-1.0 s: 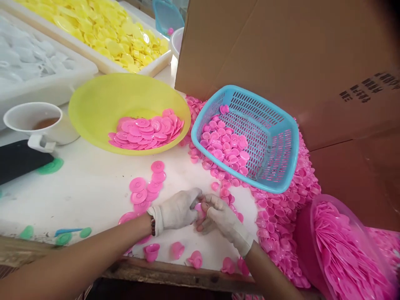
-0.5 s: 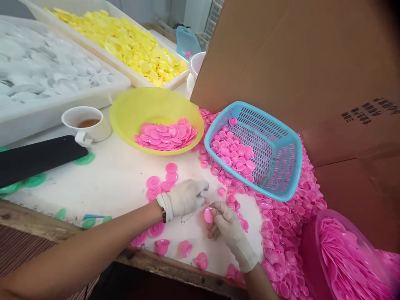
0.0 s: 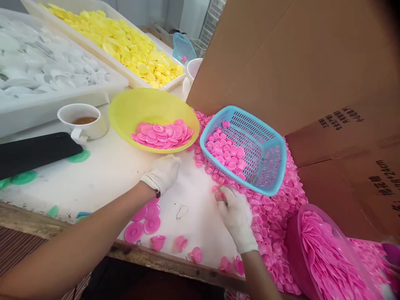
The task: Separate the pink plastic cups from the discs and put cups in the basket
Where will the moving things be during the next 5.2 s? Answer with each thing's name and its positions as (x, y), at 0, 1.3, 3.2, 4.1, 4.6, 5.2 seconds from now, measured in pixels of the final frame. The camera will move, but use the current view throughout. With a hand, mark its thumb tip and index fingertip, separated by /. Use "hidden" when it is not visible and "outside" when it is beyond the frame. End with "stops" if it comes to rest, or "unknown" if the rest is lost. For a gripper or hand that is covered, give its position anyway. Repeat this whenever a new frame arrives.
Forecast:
pink plastic cup: (222, 197) (205, 209) hidden hidden hidden hidden
pink plastic cup: hidden hidden (228, 201) (206, 206) (205, 209) (203, 210)
pink plastic disc: (168, 175) (168, 175) hidden (200, 188) (205, 202) (203, 203)
left hand: (176, 169)/(178, 171) (205, 203)/(204, 203) unknown
right hand: (219, 197)/(215, 189) (208, 206)/(205, 204) (227, 201)/(226, 194) (208, 212)/(204, 202) (207, 204)/(206, 209) (205, 202)/(202, 202)

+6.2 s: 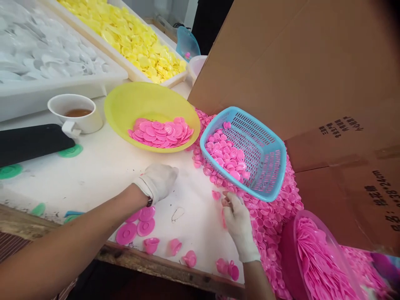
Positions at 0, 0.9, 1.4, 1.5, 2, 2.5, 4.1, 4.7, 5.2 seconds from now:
pink plastic cup: (216, 195) (195, 204) (199, 207) (200, 208) (201, 211) (201, 212) hidden hidden hidden
pink plastic disc: (173, 185) (195, 189) (196, 189) (197, 192) (201, 203) (200, 204) hidden hidden hidden
pink plastic disc: hidden hidden hidden hidden hidden hidden (147, 176) (176, 187) (199, 196)
left hand: (167, 181)/(170, 179) (190, 184)/(195, 185) (192, 187)/(197, 187) (195, 189)/(199, 189) (202, 207)/(201, 204) (199, 209)/(202, 205) (177, 276)/(180, 275) (159, 174)/(160, 177) (199, 195)/(199, 199)

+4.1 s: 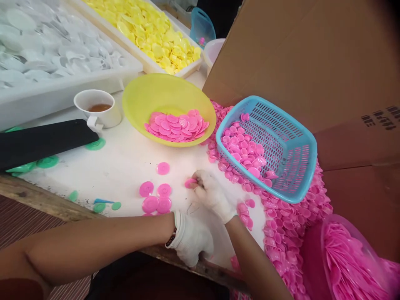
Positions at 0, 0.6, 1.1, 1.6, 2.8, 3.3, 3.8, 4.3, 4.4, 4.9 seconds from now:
pink plastic cup: hidden hidden (226, 193) (234, 197) (220, 207) (213, 211) (212, 208) (242, 189) hidden hidden
pink plastic disc: (164, 168) (192, 181) (214, 191) (208, 200) (201, 189) (213, 204) hidden hidden hidden hidden
pink plastic cup: hidden hidden hidden hidden hidden hidden hidden hidden (242, 210) (221, 201)
pink plastic disc: hidden hidden hidden hidden hidden hidden (197, 189) (197, 189) (197, 189) (207, 193)
left hand: (193, 266)/(196, 266) (175, 167)/(176, 170) (215, 190)/(214, 195) (209, 199)/(213, 194) (205, 180)/(206, 181) (209, 209)/(211, 206) (209, 209)/(213, 204) (204, 179)/(202, 181) (201, 183)/(200, 183) (206, 185)/(206, 188)
right hand: (194, 185)/(192, 181) (263, 209)/(263, 203) (228, 195)/(223, 194) (239, 198)/(236, 199) (223, 204)/(222, 206) (212, 202)/(212, 204) (213, 202)/(210, 201) (248, 202)/(246, 192) (266, 202)/(265, 187) (227, 206)/(221, 198)

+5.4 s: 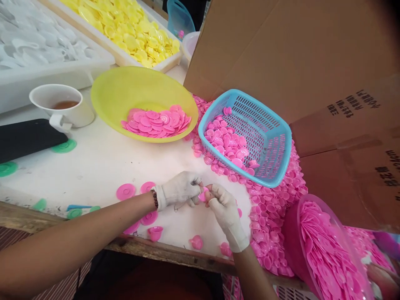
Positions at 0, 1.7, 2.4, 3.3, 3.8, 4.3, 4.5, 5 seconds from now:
pink plastic cup: hidden (233, 203) (220, 192) (198, 205) (197, 202) hidden hidden hidden
pink plastic disc: (148, 189) (150, 187) (208, 192) (198, 196) hidden hidden hidden hidden
pink plastic cup: hidden hidden hidden hidden hidden (232, 217) (218, 204) (208, 198)
pink plastic disc: hidden hidden hidden hidden hidden (160, 199) (190, 195) (187, 186)
left hand: (202, 191)/(203, 192) (151, 186)/(154, 179) (210, 191)/(211, 185) (198, 200)/(198, 196) (195, 200)/(198, 196) (152, 198)/(155, 195) (185, 194)/(185, 192) (200, 191)/(200, 191)
right hand: (208, 194)/(203, 192) (239, 200)/(242, 199) (216, 205)/(214, 193) (200, 195)/(199, 197) (199, 198)/(198, 197) (236, 217)/(232, 209) (221, 211)/(215, 202) (219, 201)/(214, 194)

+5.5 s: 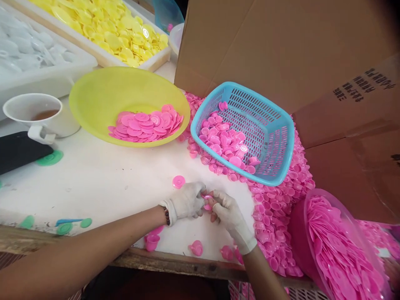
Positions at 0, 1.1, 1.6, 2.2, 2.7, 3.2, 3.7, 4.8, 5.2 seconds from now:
pink plastic cup: (208, 206) (205, 202) (270, 153) hidden hidden hidden hidden hidden hidden
pink plastic disc: (179, 182) (179, 182) (180, 182) (192, 180) (209, 205) (210, 203) hidden hidden hidden
pink plastic cup: hidden hidden hidden (205, 202) (215, 208) (209, 212) (208, 207) hidden hidden
pink plastic disc: hidden hidden (184, 195) (184, 195) (184, 195) (184, 195) (184, 195) (192, 193) (193, 193)
pink plastic cup: hidden hidden hidden hidden hidden hidden hidden (243, 240) (207, 219)
left hand: (211, 201)/(207, 199) (205, 202)/(208, 200) (177, 180)/(180, 177) (187, 179)/(191, 182) (207, 205)/(214, 213) (210, 206)/(208, 205) (209, 210)/(207, 204) (192, 193)/(192, 192) (187, 193)/(195, 192)
right hand: (210, 199)/(207, 201) (207, 194)/(204, 196) (279, 192)/(261, 181) (214, 207)/(211, 207) (217, 202)/(216, 197) (211, 206)/(211, 205) (210, 203)/(211, 205) (246, 236)/(244, 236) (206, 218)/(204, 219)

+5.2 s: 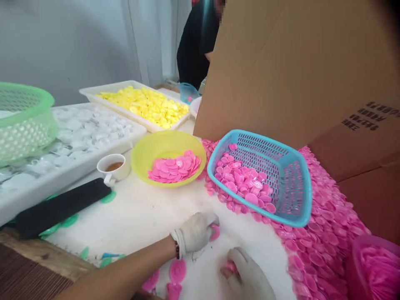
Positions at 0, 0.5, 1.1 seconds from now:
pink plastic disc: (214, 232) (223, 231) (222, 235)
pink plastic cup: (231, 267) (226, 237) (224, 242)
left hand: (208, 231)/(216, 230) (224, 230)/(222, 227) (228, 232)/(224, 237)
right hand: (229, 265)/(227, 266) (235, 236)/(233, 239) (224, 234)/(223, 236)

